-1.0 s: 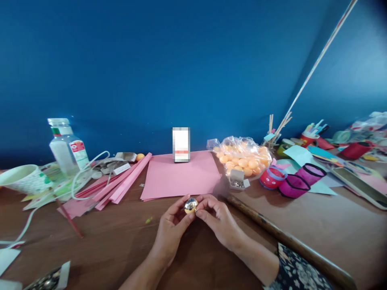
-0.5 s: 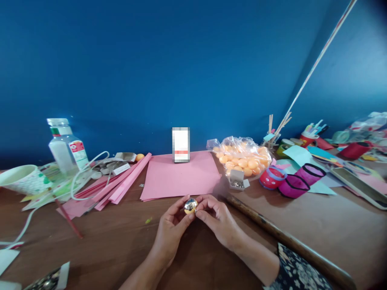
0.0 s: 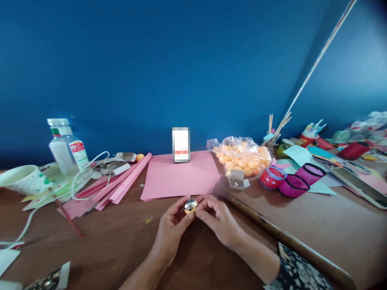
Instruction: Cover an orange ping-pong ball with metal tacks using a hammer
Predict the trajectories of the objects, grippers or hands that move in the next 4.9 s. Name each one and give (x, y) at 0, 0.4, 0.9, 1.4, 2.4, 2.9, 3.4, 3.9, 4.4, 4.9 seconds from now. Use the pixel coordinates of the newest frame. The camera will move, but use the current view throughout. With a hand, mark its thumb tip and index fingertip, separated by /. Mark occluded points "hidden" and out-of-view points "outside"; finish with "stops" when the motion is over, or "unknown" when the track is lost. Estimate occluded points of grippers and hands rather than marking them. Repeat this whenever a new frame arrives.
left hand: (193, 214)/(188, 195) (193, 214)/(188, 196) (193, 213)/(189, 196) (195, 214)/(190, 196) (196, 216)/(192, 197) (190, 210)/(188, 195) (186, 207)/(189, 195) (188, 206)/(187, 194) (192, 208)/(189, 196) (192, 208)/(189, 197)
right hand: (198, 212)/(198, 215) (198, 213)/(199, 215) (198, 212)/(198, 216) (199, 214)/(199, 218) (198, 213)/(201, 212) (201, 213)/(192, 207) (202, 214)/(194, 205) (201, 216)/(196, 205) (198, 219)/(193, 205) (197, 220)/(193, 206)

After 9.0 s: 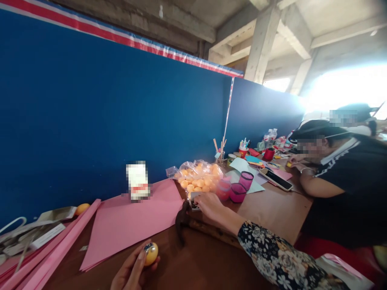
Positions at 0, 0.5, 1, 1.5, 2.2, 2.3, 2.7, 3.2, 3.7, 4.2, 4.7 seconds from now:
right hand: (197, 204)/(199, 207) (178, 218)/(178, 219) (156, 249)/(156, 250) (156, 250)/(156, 253) (155, 252)/(156, 256) (155, 252)/(156, 256) (155, 253)/(156, 257) (156, 253)/(157, 257) (156, 253)/(157, 254) stops

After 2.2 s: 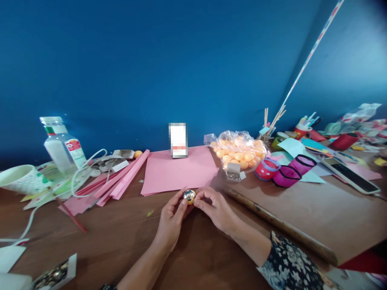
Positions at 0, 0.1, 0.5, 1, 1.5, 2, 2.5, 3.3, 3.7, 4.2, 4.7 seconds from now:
right hand: (196, 202)/(197, 205) (196, 202)/(197, 205) (196, 202)/(196, 205) (197, 203)/(197, 205) (196, 202)/(197, 203) (197, 202)/(198, 203) (196, 201)/(197, 201) (197, 201)/(200, 199) (196, 199)/(196, 196) stops

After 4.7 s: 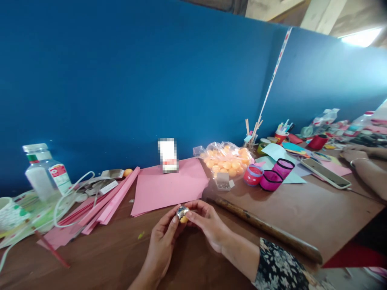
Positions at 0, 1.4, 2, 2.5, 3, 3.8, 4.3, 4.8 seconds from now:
right hand: (187, 213)/(185, 208) (186, 214)/(182, 207) (215, 192)/(210, 189) (224, 184)/(223, 186) unknown

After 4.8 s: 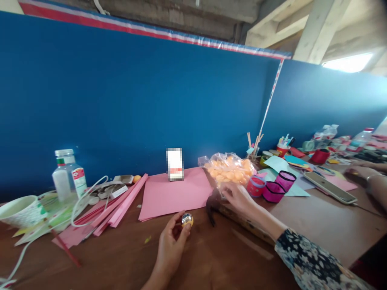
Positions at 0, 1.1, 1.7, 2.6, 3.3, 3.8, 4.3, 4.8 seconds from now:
right hand: (225, 191)/(223, 194) (195, 218)/(197, 221) (195, 219)/(196, 222) (195, 219)/(196, 223) (195, 220)/(195, 224) stops

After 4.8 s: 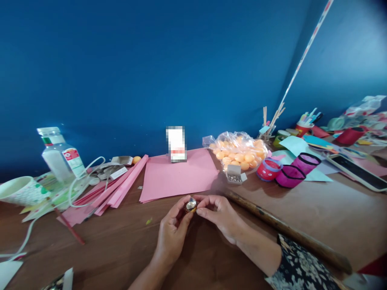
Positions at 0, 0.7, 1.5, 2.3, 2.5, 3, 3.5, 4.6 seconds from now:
right hand: (197, 211)/(199, 210) (196, 212)/(199, 210) (196, 210)/(200, 206) (197, 216)/(193, 203) (196, 216)/(192, 202) (197, 215)/(193, 201) (194, 216)/(193, 201) (195, 210)/(192, 198)

